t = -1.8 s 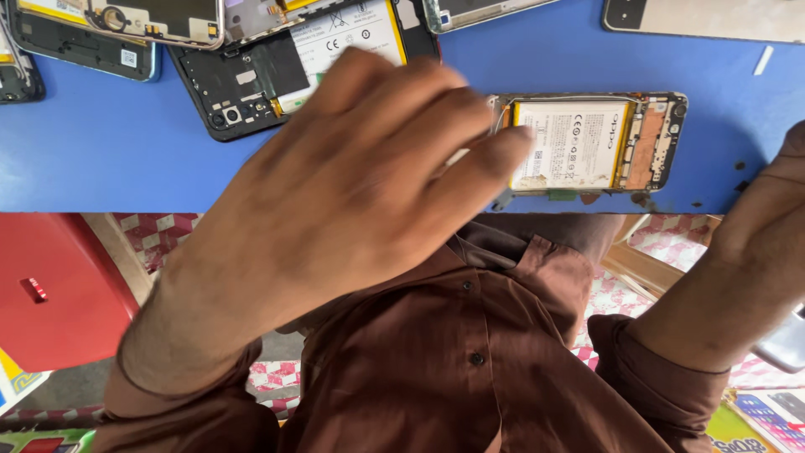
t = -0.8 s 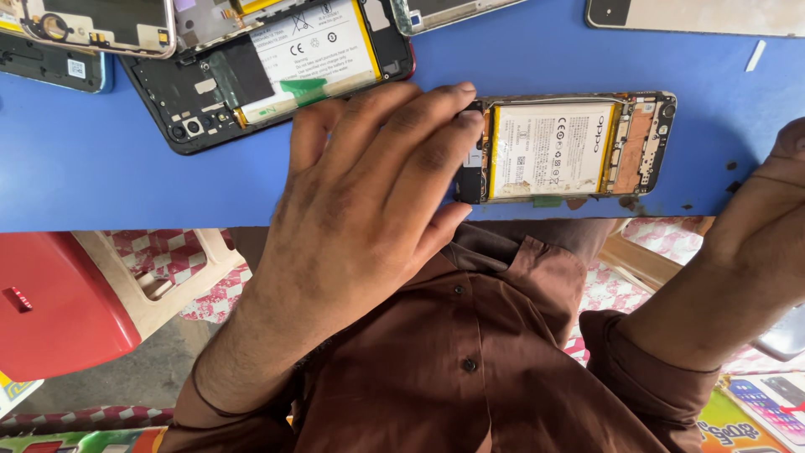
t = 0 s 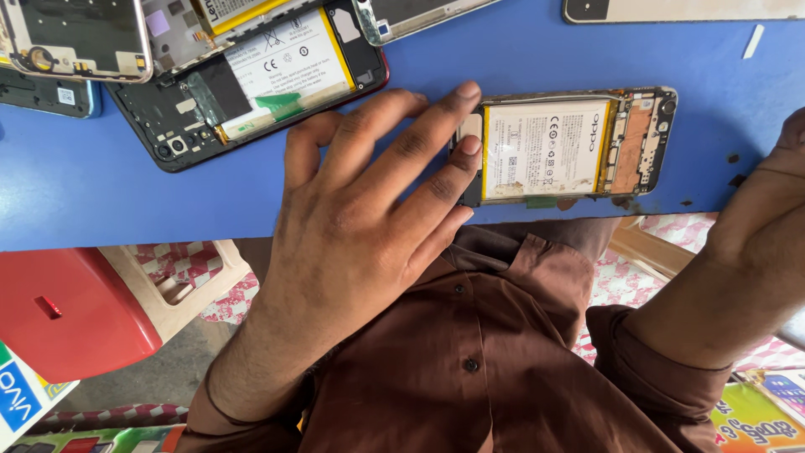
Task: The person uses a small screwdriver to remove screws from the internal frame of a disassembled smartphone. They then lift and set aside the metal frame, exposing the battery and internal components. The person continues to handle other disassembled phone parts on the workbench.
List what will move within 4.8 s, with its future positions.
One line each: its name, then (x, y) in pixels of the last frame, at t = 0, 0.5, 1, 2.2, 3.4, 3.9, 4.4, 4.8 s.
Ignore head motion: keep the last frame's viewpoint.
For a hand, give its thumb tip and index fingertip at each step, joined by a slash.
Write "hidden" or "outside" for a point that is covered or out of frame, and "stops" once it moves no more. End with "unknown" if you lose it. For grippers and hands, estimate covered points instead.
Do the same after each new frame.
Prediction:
small black speaker module: (470, 154) (474, 158) (480, 153) (490, 144) (498, 145) (498, 145) (503, 147) (507, 149)
left hand: (469, 216)/(466, 150) (470, 229)/(458, 113) (479, 213)/(480, 112) (483, 189)/(484, 179) (491, 230)/(486, 92) (527, 212)/(505, 83) (512, 191)/(516, 113) (502, 184)/(510, 103)

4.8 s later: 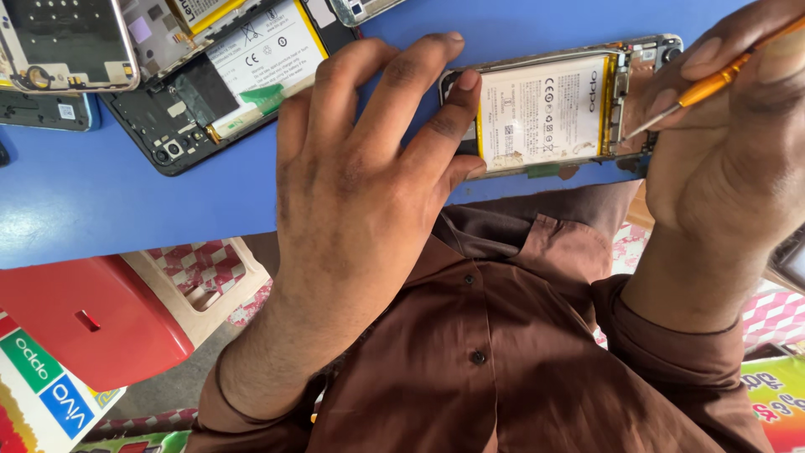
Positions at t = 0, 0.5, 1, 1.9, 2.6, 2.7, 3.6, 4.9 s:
left hand: (471, 171)/(463, 88) (478, 180)/(451, 77) (469, 187)/(440, 122) (459, 183)/(448, 120) (454, 87)/(442, 91) (457, 78)/(447, 76) (468, 207)/(447, 158) (424, 181)/(455, 148)

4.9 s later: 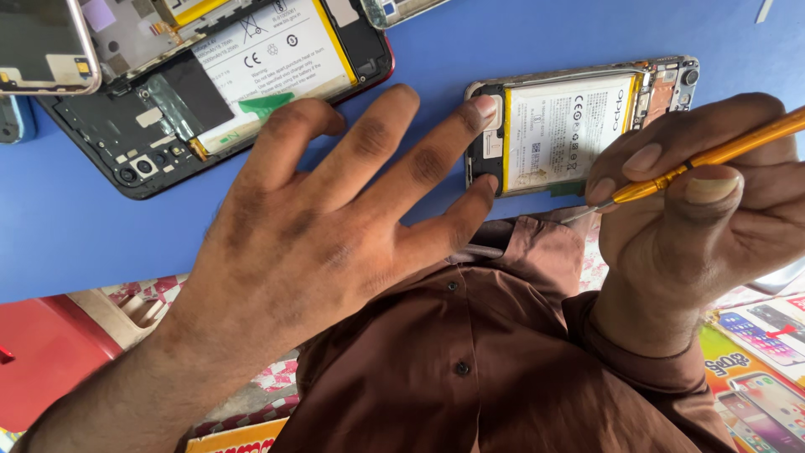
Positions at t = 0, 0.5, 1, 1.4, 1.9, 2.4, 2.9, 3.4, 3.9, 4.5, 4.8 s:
orange precision screwdriver: (692, 165) (666, 199) (639, 177) (629, 157) (609, 161) (600, 167) (595, 186) (585, 180) (570, 151) (567, 156) (537, 166)
left hand: (428, 205)/(467, 170) (433, 231)/(445, 184) (419, 242)/(427, 200) (424, 257)/(426, 193) (430, 258)/(438, 193) (418, 232)/(430, 193) (424, 243)/(438, 192) (440, 253)/(441, 194) (432, 262)/(449, 188) (428, 285)/(467, 193) (429, 287)/(464, 202)
right hand: (716, 180)/(648, 168) (657, 202)/(653, 166) (630, 169)/(617, 152) (600, 156)/(622, 140) (569, 150)/(630, 129) (550, 161)/(633, 136) (532, 176)/(609, 149) (505, 166)/(541, 151) (522, 149)/(543, 113) (519, 146)/(603, 89) (492, 164)/(596, 93)

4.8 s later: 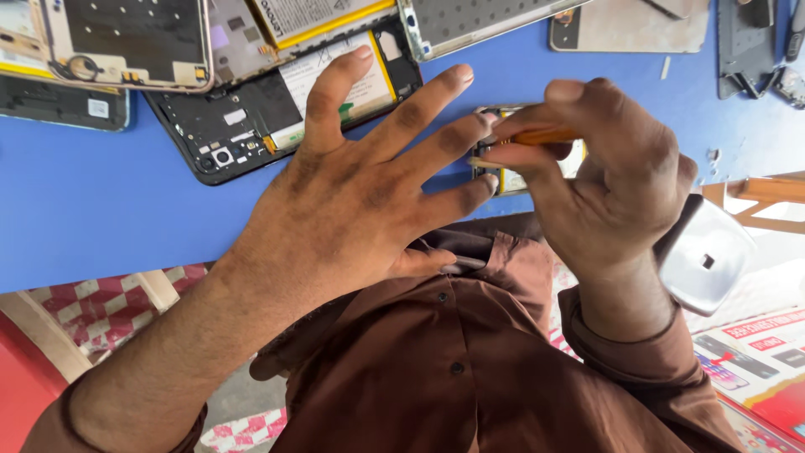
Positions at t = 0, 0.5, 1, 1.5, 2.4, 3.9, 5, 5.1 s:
left hand: (441, 263)/(473, 182) (446, 264)/(476, 186) (447, 265)/(476, 190) (450, 263)/(484, 186) (452, 268)/(474, 199) (497, 231)/(498, 167) (538, 230)/(500, 130) (581, 208)/(543, 126)
right hand: (498, 144)/(573, 77) (489, 149)/(576, 78) (524, 116)/(575, 80) (512, 128)/(552, 94) (525, 140)/(570, 94) (748, 67)/(785, 52) outside outside

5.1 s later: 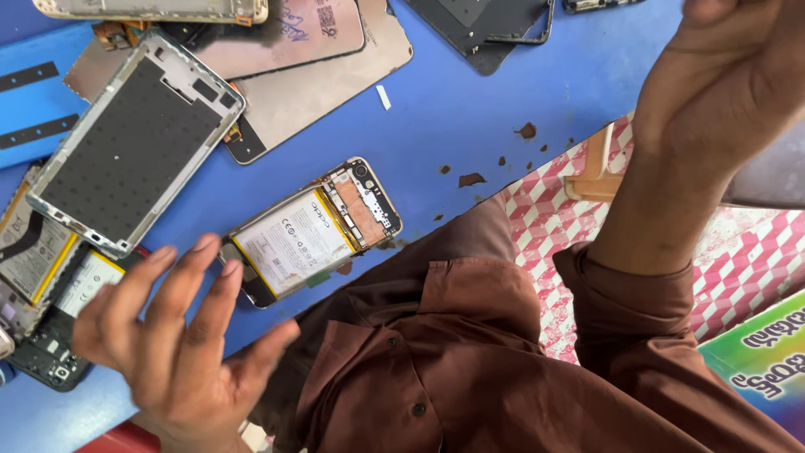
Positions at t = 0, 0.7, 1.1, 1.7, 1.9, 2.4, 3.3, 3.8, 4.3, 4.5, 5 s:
orange precision screwdriver: hidden hidden hidden (565, 249) (531, 262) (508, 273) (524, 352) (511, 258) (497, 204) (465, 198) (352, 243)
left hand: (301, 312)/(238, 254) outside outside (396, 289)/(406, 282) (363, 308)/(375, 296) (329, 320)/(346, 305) (325, 331)/(323, 324) (357, 336)/(347, 319) (346, 340)/(333, 294) (298, 350)/(256, 316) (316, 321)/(212, 280)
right hand: outside outside/(695, 20) (714, 30)/(718, 17) (566, 253)/(645, 184) (524, 263)/(624, 214) (507, 293)/(533, 239) (495, 320)/(560, 309) (494, 285)/(621, 217) (501, 228)/(565, 146) (474, 214)/(499, 156) (338, 255)/(352, 228)

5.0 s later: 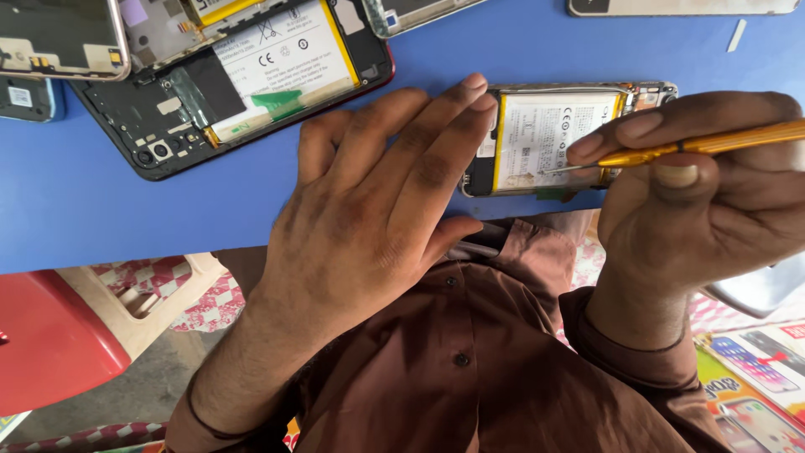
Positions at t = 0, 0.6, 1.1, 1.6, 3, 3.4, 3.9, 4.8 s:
orange precision screwdriver: (686, 147) (640, 122) (635, 133) (632, 139) (568, 116) (548, 146) (576, 117) (572, 123)
left hand: (481, 226)/(477, 109) (462, 162)/(459, 87) (462, 160)/(463, 83) (459, 154)/(465, 77) (474, 210)/(461, 61) (472, 214)/(452, 61) stops
right hand: (690, 151)/(656, 135) (609, 109)/(635, 101) (595, 123)/(688, 103) (578, 138)/(579, 133) (507, 134)/(614, 52) (509, 124)/(584, 68) (495, 148)/(633, 39) (514, 131)/(625, 60)

